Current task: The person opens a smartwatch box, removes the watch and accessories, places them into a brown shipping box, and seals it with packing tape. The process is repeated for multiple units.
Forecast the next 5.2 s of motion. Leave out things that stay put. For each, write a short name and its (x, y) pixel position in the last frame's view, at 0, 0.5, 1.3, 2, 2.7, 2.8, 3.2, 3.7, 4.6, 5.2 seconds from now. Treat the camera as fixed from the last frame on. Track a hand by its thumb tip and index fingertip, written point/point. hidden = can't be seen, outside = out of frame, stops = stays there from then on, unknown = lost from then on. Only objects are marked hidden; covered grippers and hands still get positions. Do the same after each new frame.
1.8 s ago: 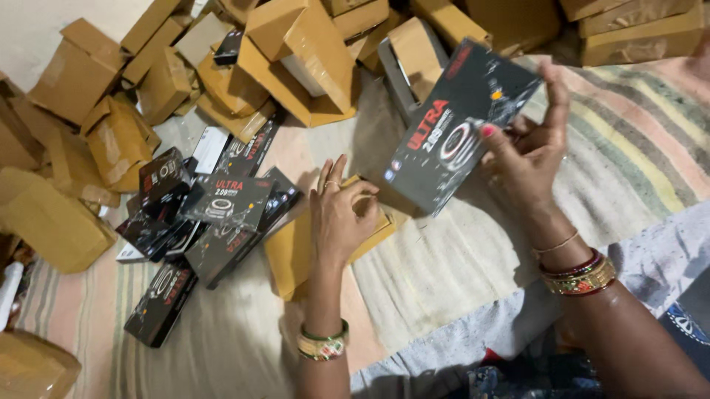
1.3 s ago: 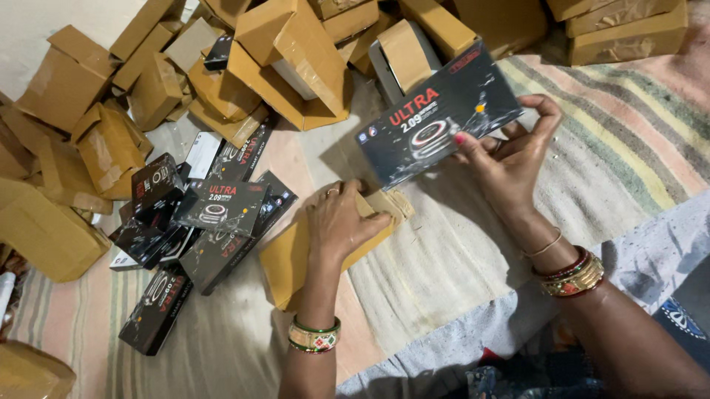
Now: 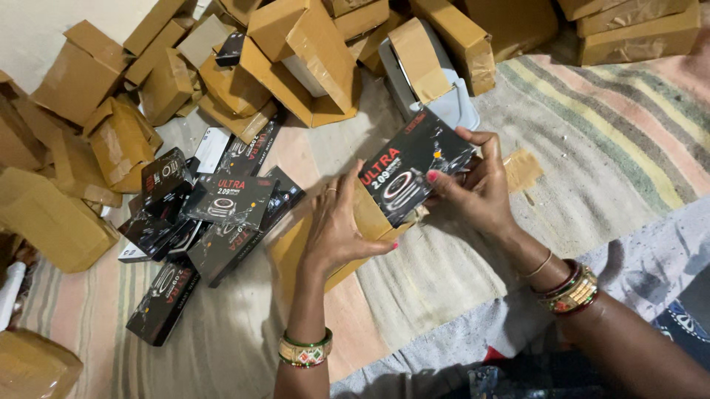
black Ultra smartwatch box: (408, 172) (385, 165) (347, 196) (361, 202) hidden hidden hidden hidden hidden hidden
flat brown shipping box: (338, 238) (352, 220) (346, 223) (368, 236) (372, 248) (372, 248) (373, 250) (374, 249) (367, 255) (372, 258)
left hand: (392, 246)/(352, 158) (413, 226)/(327, 140) (406, 216)/(288, 175) (416, 236)/(330, 192) (320, 196)/(329, 173) (323, 196)/(327, 165) (333, 212)/(328, 170) (338, 201)/(330, 169) (314, 211)/(319, 207) (344, 207)/(321, 215)
right hand: (432, 173)/(458, 135) (410, 189)/(423, 152) (372, 239)/(372, 145) (400, 214)/(374, 181) (410, 230)/(372, 206) (399, 236)/(368, 211) (389, 212)/(380, 177) (390, 211)/(382, 184) (386, 267)/(359, 215) (390, 247)/(366, 220)

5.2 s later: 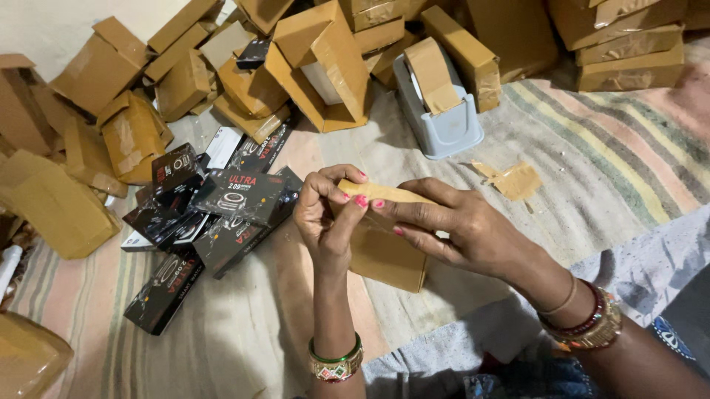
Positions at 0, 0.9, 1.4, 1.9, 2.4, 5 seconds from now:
flat brown shipping box: (388, 242) (395, 253) (383, 257) (375, 233) (370, 233) hidden
left hand: (365, 193)/(343, 200) (398, 193)/(391, 183) (367, 286)/(322, 277) (319, 235)/(307, 214) (321, 236)/(298, 223) (322, 244)/(304, 235)
right hand: (406, 233)/(386, 205) (414, 194)/(417, 185) (413, 201)/(425, 190) (390, 181)/(375, 151) (394, 186)/(396, 165) (440, 47)/(439, 15)

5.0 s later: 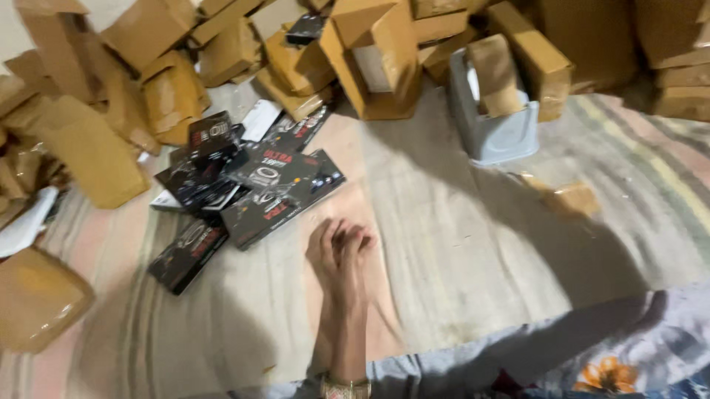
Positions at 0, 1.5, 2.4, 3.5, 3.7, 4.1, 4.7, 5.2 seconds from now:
black Ultra smartwatch box: (272, 170) (390, 167) (384, 165) (427, 90) (483, 73) (427, 67) (402, 70) (375, 132)
brown shipping box with top flaps: (373, 58) (373, 58) (373, 58) (361, 73) (401, 147) (385, 166) (394, 181) (388, 168)
left hand: (356, 236)/(338, 223) (374, 177)/(351, 159) (345, 139)/(346, 129) (356, 96)/(345, 97) (370, 124)/(352, 121) (361, 152)/(352, 138) (343, 169)/(342, 155) (336, 156)/(339, 123)
right hand: (531, 46)/(536, 11) (418, 188)/(395, 167) (418, 163)/(407, 162) (463, 145)/(451, 106) (500, 124)/(475, 105) (459, 90)/(433, 86) (412, 123)/(407, 129) (393, 169)/(404, 169)

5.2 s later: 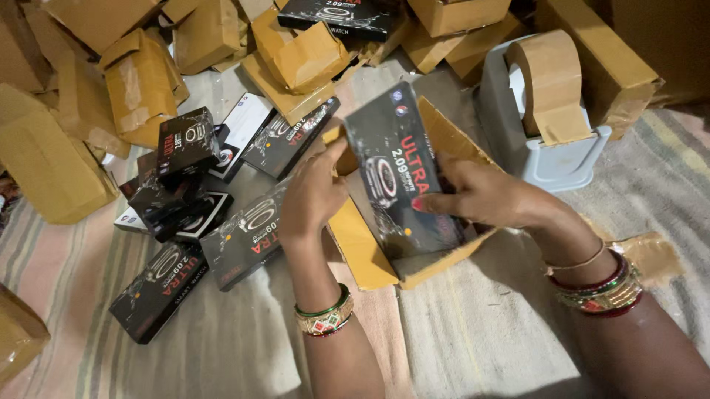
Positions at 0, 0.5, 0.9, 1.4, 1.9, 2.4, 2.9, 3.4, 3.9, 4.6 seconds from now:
black Ultra smartwatch box: (402, 172) (406, 207) (405, 209) (403, 206) (407, 206) (393, 210) (393, 210) (393, 210) hidden hidden
left hand: (339, 177)/(344, 133) (365, 176)/(352, 168) (367, 171)/(353, 159) (375, 202)/(353, 156) (407, 220)/(359, 179) (433, 224)/(426, 209) (369, 157)/(346, 130) (404, 217)/(374, 162) (390, 176)/(372, 134) (395, 187)/(374, 143)
right hand: (417, 205)/(429, 200) (421, 207)/(414, 159) (447, 227)/(427, 198) (469, 239)/(433, 194) (477, 226)/(432, 196) (456, 222)/(440, 199) (479, 266)/(434, 204) (433, 264)/(396, 166) (428, 267)/(402, 155) (435, 284)/(388, 195)

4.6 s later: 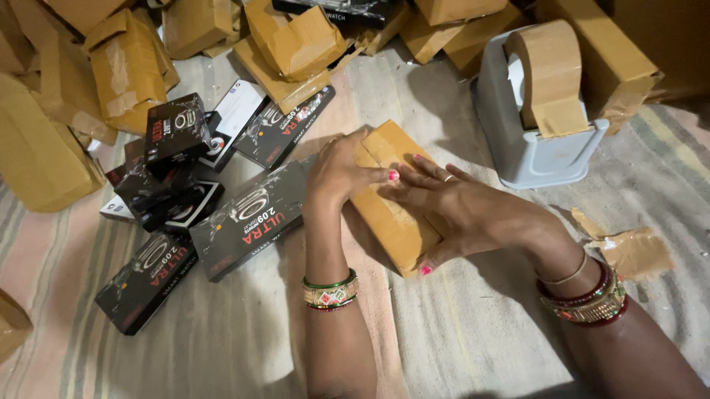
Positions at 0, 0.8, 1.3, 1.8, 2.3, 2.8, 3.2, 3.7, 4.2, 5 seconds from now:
brown shipping box with top flaps: (402, 199) (413, 188) (413, 188) (434, 196) (420, 199) (409, 198) (416, 197) (417, 200) (416, 199) (421, 200)
strip of brown packing tape: hidden hidden (628, 157) (677, 188) (415, 193) (381, 195) (392, 193) stops
left hand: (390, 177)/(369, 132) (506, 145)/(575, 61) (538, 148)/(587, 85) (391, 137)/(390, 115) (387, 165)/(390, 151) (387, 164)/(376, 139) (395, 164)/(376, 143) (408, 164)/(373, 139) (410, 194)/(378, 139) (380, 139)/(365, 132)
right hand: (429, 274)/(382, 184) (567, 107)/(577, 112) (588, 132)/(585, 150) (634, 162)/(640, 168) (429, 178)/(439, 171) (403, 182)/(419, 173) (408, 186)/(474, 93) (421, 172)/(466, 113) (418, 212)/(446, 120) (369, 191)/(390, 138)

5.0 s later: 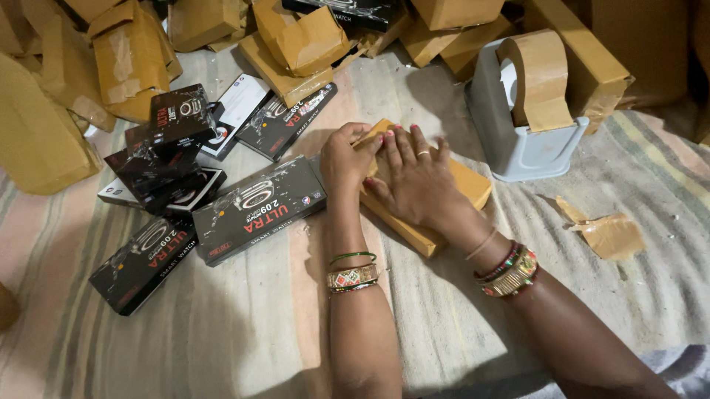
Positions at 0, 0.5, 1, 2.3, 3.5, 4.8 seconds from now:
brown shipping box with top flaps: (419, 188) (417, 182) (412, 185) outside (615, 143) (615, 143)
black Ultra smartwatch box: (260, 209) (260, 209) (260, 209) (260, 209) (260, 209) (376, 108)
left hand: (381, 133)/(367, 127) (367, 123)/(360, 138) (365, 123)/(359, 148) (391, 139)/(391, 146) (390, 147)/(391, 148) (403, 126)/(331, 82)
right hand: (370, 179)/(391, 132) (380, 219)/(412, 150) (421, 262)/(406, 197) outside (564, 168)/(579, 135) (427, 127)/(391, 143)

